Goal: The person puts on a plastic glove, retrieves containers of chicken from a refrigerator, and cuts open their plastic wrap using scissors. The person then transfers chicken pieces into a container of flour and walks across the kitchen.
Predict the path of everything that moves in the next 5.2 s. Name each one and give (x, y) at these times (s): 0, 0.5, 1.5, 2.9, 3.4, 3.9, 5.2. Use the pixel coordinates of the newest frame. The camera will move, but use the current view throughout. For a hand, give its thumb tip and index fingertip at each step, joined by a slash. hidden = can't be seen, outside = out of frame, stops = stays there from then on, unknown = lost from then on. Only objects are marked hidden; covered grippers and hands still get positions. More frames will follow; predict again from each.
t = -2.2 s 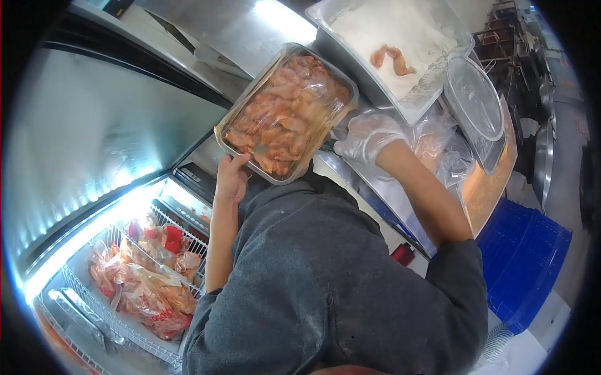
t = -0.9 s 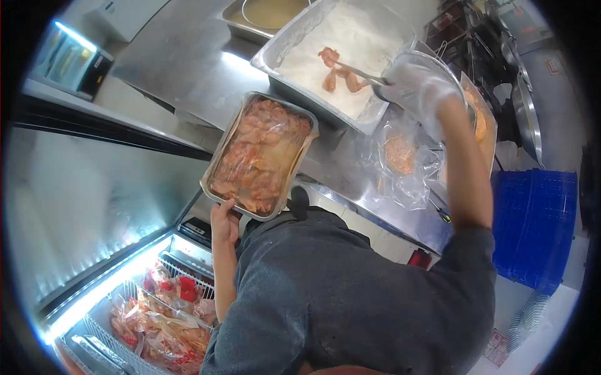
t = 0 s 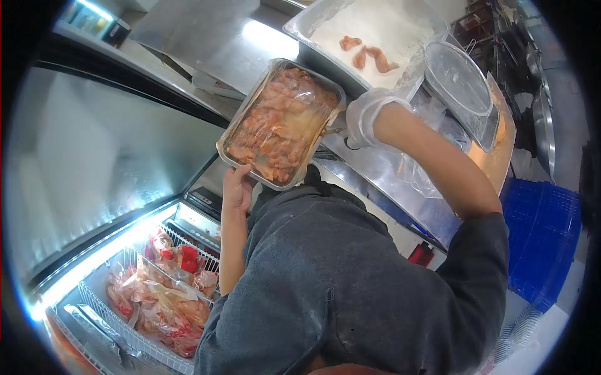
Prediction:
plastic-wrapped metal pan of chicken: (282, 124) (281, 123) (280, 123) (278, 132) (276, 123) (273, 104) (254, 97)
black-handled scissors: (338, 132) (320, 137) (415, 115) (311, 82) (351, 132) (334, 156) (304, 94)
tapered raw chicken piece: hidden hidden (359, 91) (366, 28) stops
left hand: (247, 165)/(248, 153) (247, 165)/(248, 154) (246, 165)/(246, 154) (223, 130)/(231, 126) (229, 160)/(240, 143) (220, 109)/(230, 102) (222, 145)/(218, 136)
right hand: (363, 136)/(370, 128) (332, 145)/(348, 134) (427, 129)/(430, 128) (329, 87)/(334, 83) (356, 129)/(370, 130) (347, 169)/(359, 169) (318, 100)/(330, 88)

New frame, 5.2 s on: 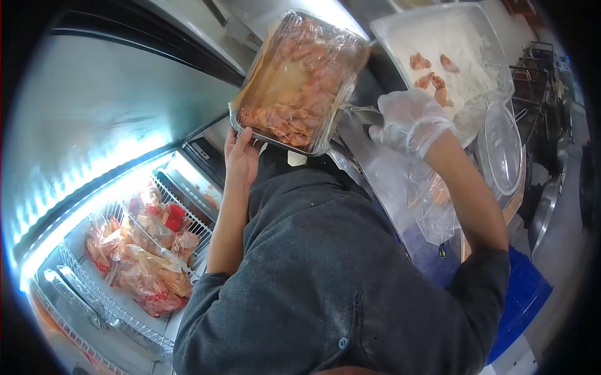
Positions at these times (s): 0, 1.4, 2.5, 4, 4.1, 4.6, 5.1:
black-handled scissors: (364, 112) (335, 105) (326, 115) (477, 125) (474, 117) (370, 124) (355, 122)
right hand: (378, 128)/(393, 118) (342, 113)/(360, 104) (332, 111)/(345, 105) (481, 146)/(481, 157) (478, 138)/(485, 144) (387, 144)/(402, 145) (381, 130)/(390, 125)

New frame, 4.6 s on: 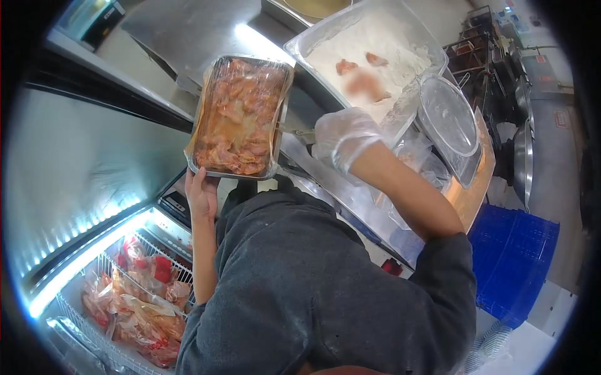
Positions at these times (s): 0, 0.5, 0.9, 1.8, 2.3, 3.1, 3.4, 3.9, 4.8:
black-handled scissors: (300, 133) (285, 136) (287, 73) (280, 162) (285, 140) (284, 136) (271, 168) (285, 136) (279, 141)
left hand: (203, 168)/(198, 152) (201, 169)/(198, 154) (201, 168)/(198, 155) (201, 170)/(201, 156) (203, 168)/(201, 156) (194, 167)/(195, 154) (196, 168)/(195, 154) (195, 168)/(194, 154) (187, 164)/(189, 153)
right hand: (320, 146)/(336, 144) (308, 135)/(318, 128) (307, 101)/(312, 94) (290, 170)/(303, 158) (291, 148)/(315, 139) (291, 151)/(310, 140) (284, 172)/(304, 165) (299, 133)/(310, 130) (294, 143)/(309, 139)

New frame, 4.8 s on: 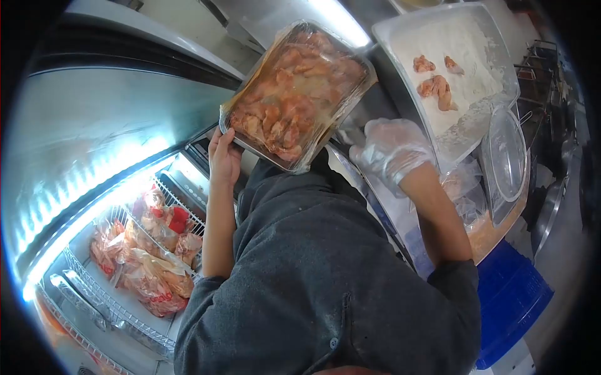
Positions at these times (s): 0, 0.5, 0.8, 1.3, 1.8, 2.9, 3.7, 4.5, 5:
black-handled scissors: (345, 134) (334, 123) (335, 130) (344, 131) (339, 120) (475, 128) (343, 139) (361, 138) (365, 120)
right hand: (362, 143)/(376, 140) (345, 136)/(367, 139) (341, 136)/(358, 136) (344, 137)/(355, 135) (342, 124)/(352, 119) (475, 146)/(480, 157) (360, 160)/(379, 159) (376, 156)/(393, 159) (391, 136)/(397, 137)

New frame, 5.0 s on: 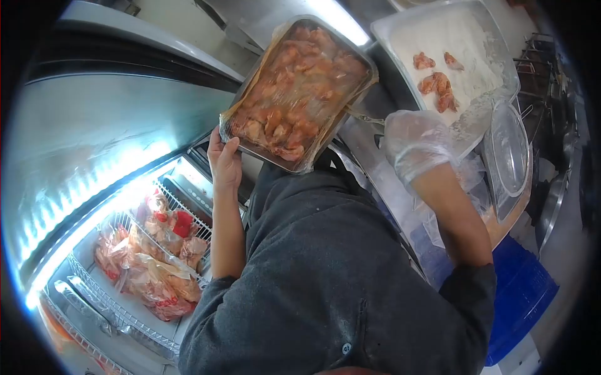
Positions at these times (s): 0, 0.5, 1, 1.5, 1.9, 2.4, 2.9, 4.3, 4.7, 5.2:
black-handled scissors: (367, 119) (338, 142) (372, 111) (344, 118) (337, 141) (351, 134) (336, 126) (329, 142) (331, 145) (353, 126)
right hand: (394, 134)/(400, 135) (360, 162)/(375, 156) (380, 146)/(395, 144) (352, 142)/(365, 144) (351, 157)/(369, 155) (379, 149)/(388, 152) (356, 131)/(365, 128) (339, 152)/(355, 150) (344, 147)/(354, 151) (361, 137)/(371, 142)

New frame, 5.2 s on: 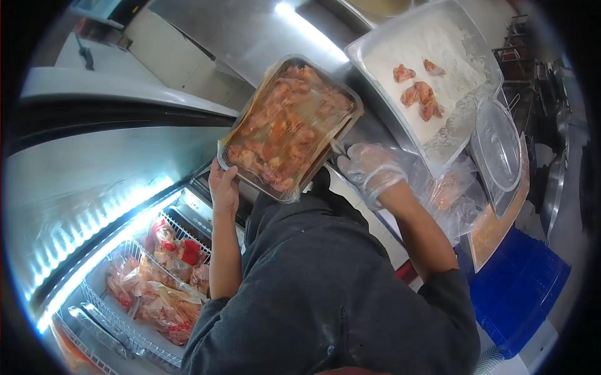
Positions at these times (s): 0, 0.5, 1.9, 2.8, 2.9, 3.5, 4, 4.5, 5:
black-handled scissors: (339, 149) (340, 152) (337, 124) (339, 120) (342, 128) (328, 163) (319, 162) (323, 177) (304, 173)
left hand: (236, 167)/(229, 148) (235, 165)/(229, 147) (231, 161)/(223, 140) stops
right hand: (346, 159)/(357, 162) (349, 159)/(363, 166) (344, 127)/(354, 132) (341, 128)/(357, 129) (346, 142)/(362, 137) (336, 167)/(351, 165) (322, 167)/(339, 168) (337, 187)/(355, 187) (305, 178)/(325, 177)

